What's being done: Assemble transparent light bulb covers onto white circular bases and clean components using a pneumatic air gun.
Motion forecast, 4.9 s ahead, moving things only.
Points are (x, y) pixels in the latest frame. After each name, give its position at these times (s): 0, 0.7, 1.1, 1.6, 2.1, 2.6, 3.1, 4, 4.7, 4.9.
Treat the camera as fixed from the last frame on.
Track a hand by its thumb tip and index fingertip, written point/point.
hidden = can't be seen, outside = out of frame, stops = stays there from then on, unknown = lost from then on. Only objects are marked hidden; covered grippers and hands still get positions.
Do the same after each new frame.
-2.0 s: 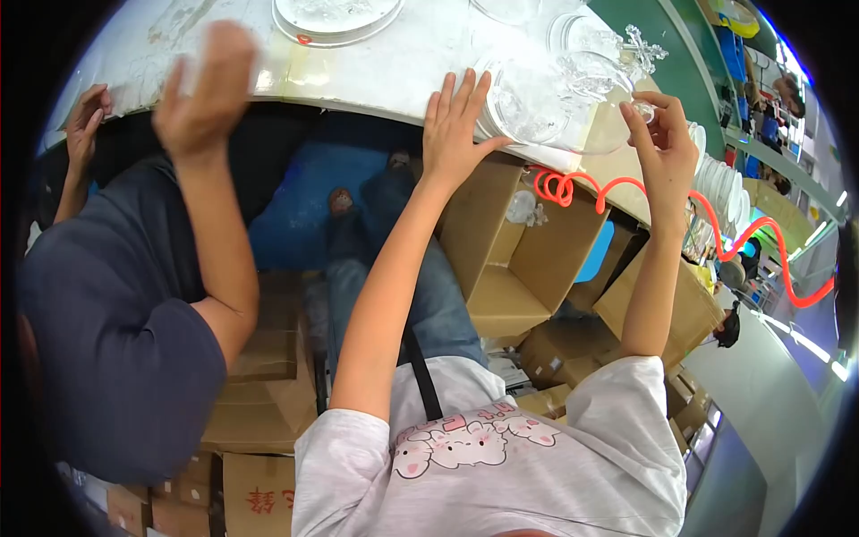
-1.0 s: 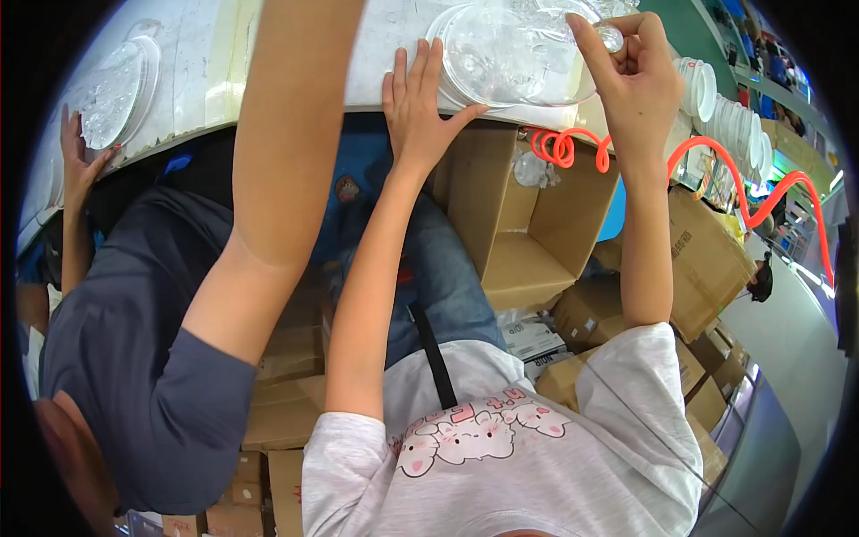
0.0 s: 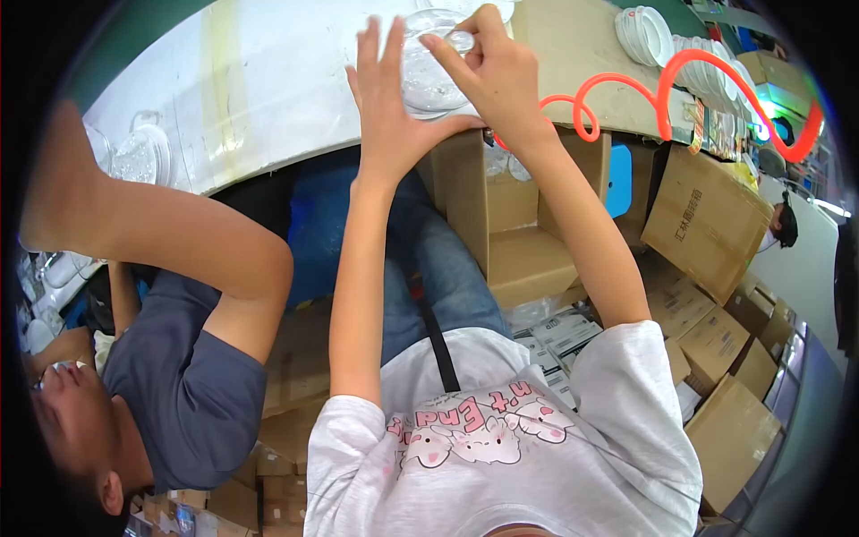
clear dome cover with knob: (440, 60) (444, 56) (454, 57) (426, 62) (393, 67) (412, 64) (429, 66) (433, 50) (448, 79) (461, 93)
white round base with crystal ornament: (436, 78) (450, 73) (459, 71) (432, 78) (448, 76) (455, 71) (480, 73) (443, 70) (417, 92) (423, 96)
left hand: (478, 124)/(399, 27) (474, 96)/(448, 26) (471, 97)/(450, 23) (441, 92)/(414, 11) (370, 82)/(364, 15) (416, 37)/(401, 7) (404, 38)/(389, 18) (316, 72)/(306, 52) (377, 122)/(386, 119) (389, 117)/(396, 111)
right hand: (440, 35)/(468, 35) (433, 19)/(411, 14) outside (458, 72)/(451, 71) (439, 87)/(450, 79) (424, 93)/(441, 80) (431, 59)/(452, 33) (413, 51)/outside (479, 54)/(472, 47) (509, 69)/(497, 51)

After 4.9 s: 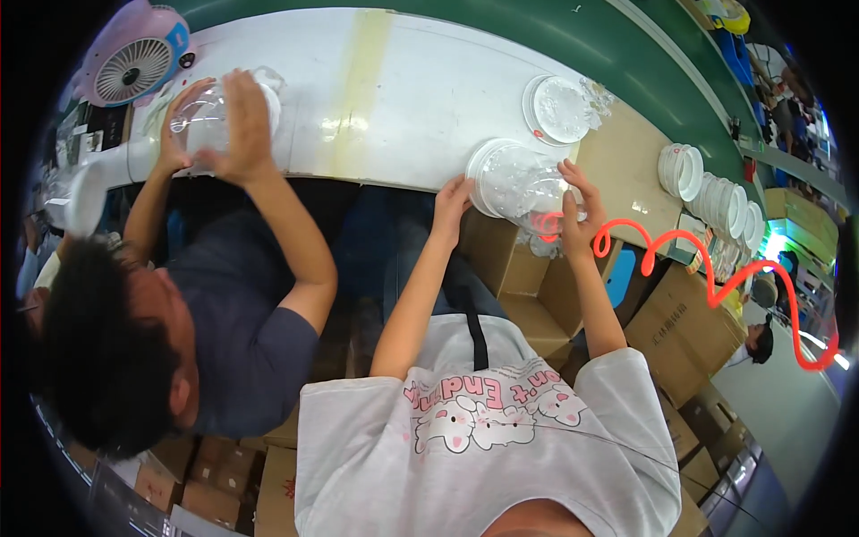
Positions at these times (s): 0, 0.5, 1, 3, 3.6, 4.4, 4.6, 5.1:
clear dome cover with knob: (528, 188) (552, 197) (535, 173) (530, 195) (490, 200) (465, 162) (469, 140) (479, 138)
white round base with crystal ornament: (499, 177) (514, 173) (530, 178) (495, 158) (484, 152) (457, 134) (468, 141) (468, 141)
left hand: (467, 180)/(472, 175) (502, 190)/(492, 165) (508, 153)/(507, 131) (476, 172)/(464, 149) (442, 171)/(433, 145) (414, 142)/(408, 141) (404, 127)/(397, 118) (471, 108)/(473, 91)
right hand: (569, 190)/(566, 175) (604, 203)/(601, 186) (541, 158)/(547, 138) (562, 222)/(569, 195) (481, 255)/(498, 216) (491, 144)/(472, 132) (490, 104)/(470, 97) (481, 105)/(472, 96)

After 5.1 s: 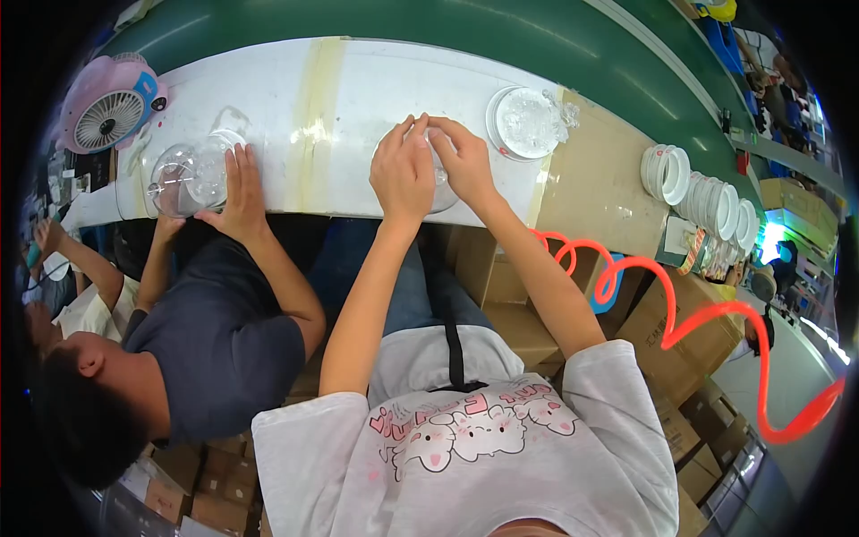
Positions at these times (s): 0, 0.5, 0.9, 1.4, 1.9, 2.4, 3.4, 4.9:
clear dome cover with knob: (435, 168) (431, 168) (430, 162) (428, 168) (423, 164) (419, 167) (433, 162) (418, 190)
white round base with crystal ornament: (429, 172) (429, 172) (429, 172) (415, 160) (420, 159) (420, 158) (418, 158) (402, 166)
left hand: (422, 140)/(426, 119) (411, 133)/(422, 116) (410, 133)/(417, 114) (400, 198)/(393, 188) (409, 195)/(393, 184) (410, 198)/(389, 178) (384, 136)/(382, 137) (347, 195)/(359, 169)
right hand: (434, 134)/(427, 123) (428, 130)/(423, 119) (434, 126)/(426, 116) (444, 165)/(458, 128) (447, 158)/(456, 125) (449, 166)/(454, 132) (496, 154)/(493, 116) (429, 138)/(426, 134)

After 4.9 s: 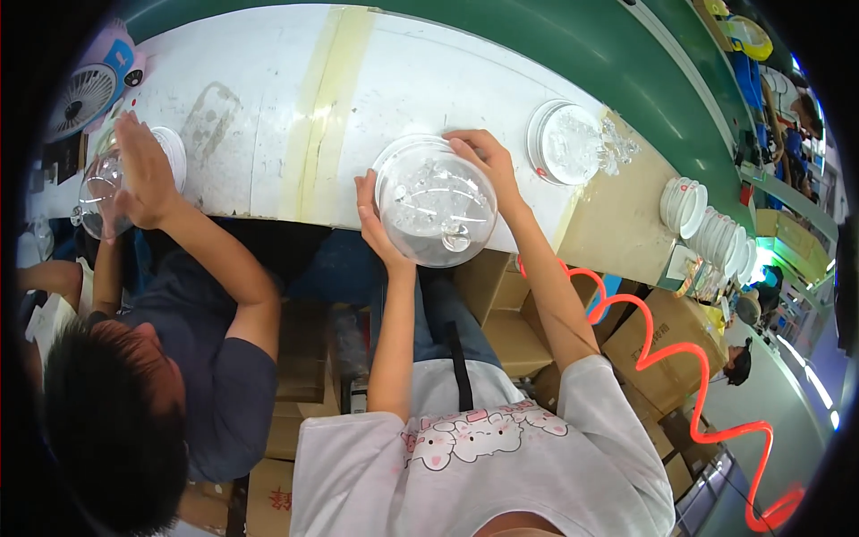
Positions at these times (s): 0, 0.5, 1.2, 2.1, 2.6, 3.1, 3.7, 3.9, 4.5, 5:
clear dome cover with knob: (438, 208) (433, 205) (441, 209) (416, 235) (471, 168) (485, 179) (456, 134) (468, 131) (477, 128) (184, 248)
white round base with crystal ornament: (419, 177) (415, 177) (432, 195) (406, 173) (433, 129) (443, 133) (442, 117) stops
left hand: (354, 210)/(367, 176) (377, 192)/(380, 168) (408, 138)/(425, 117) (382, 201)/(377, 184) (434, 151)/(410, 114) (424, 174)/(401, 129) (387, 91)/(393, 66) (437, 58)/(453, 42) (448, 56)/(466, 48) (367, 338)/(374, 329)
right hand: (455, 147)/(449, 140) (452, 143)/(443, 137) (448, 220)/(432, 121) (461, 209)/(469, 108) (523, 177)/(569, 102) (519, 238)/(572, 164) (460, 84)/(491, 64) (464, 71)/(476, 57) (475, 67)/(482, 58) (501, 118)/(485, 111)

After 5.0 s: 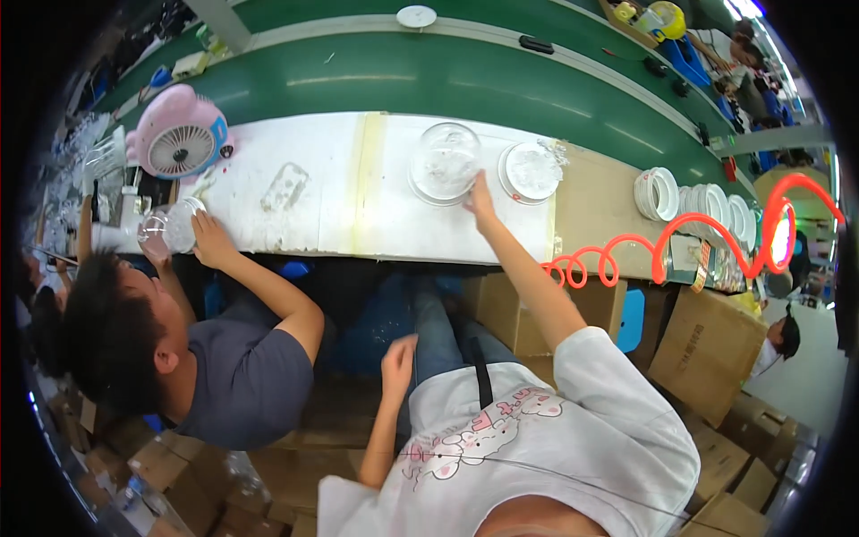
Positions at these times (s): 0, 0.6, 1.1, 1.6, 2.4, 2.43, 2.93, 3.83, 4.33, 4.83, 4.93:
blue air gun with orange coiled hose: hidden hidden hidden hidden hidden hidden hidden hidden (592, 343) (557, 377) (572, 381)
left hand: (408, 344)/(413, 338) (318, 370)/(324, 357) (488, 347)/(496, 338) (643, 373)/(651, 361) (439, 495)/(457, 492) (464, 449)/(479, 440) (461, 346)/(473, 331) (517, 277)/(511, 275) (540, 380)/(538, 376) (523, 430)/(536, 426) (522, 434)/(540, 429)
right hand: (481, 165)/(476, 168) outside outside outside (518, 500)/(520, 490) (529, 449)/(537, 436) (501, 429)/(506, 416) (530, 407)/(533, 400) (573, 373)/(530, 351) (560, 360)/(526, 352) (575, 365)/(542, 353)

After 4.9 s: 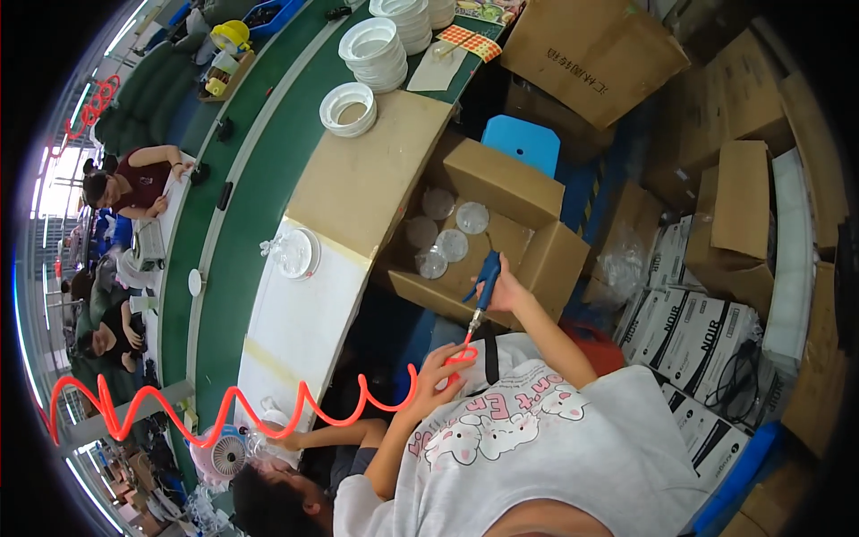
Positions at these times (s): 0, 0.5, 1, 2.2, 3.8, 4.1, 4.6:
blue air gun with orange coiled hose: (489, 279) (487, 283) (481, 298) (495, 295) stops
crystal ornament on silver disc: (431, 262) (431, 262) (427, 266) (452, 256) (363, 176) stops
crystal ornament on silver disc: (451, 246) (451, 246) (451, 246) (451, 246) (438, 255) stops
left hand: (466, 384)/(474, 364) (435, 288)/(435, 282) (420, 274)/(416, 264) (440, 263)/(437, 259) (433, 252)/(423, 253) (439, 259)/(434, 257) (439, 257)/(434, 248)
right hand: (501, 251)/(470, 283) (478, 297)/(479, 302) (479, 309)/(481, 311) (497, 306)/(502, 306) (485, 303)/(487, 310) (484, 306)/(487, 312) (492, 307)/(497, 309)

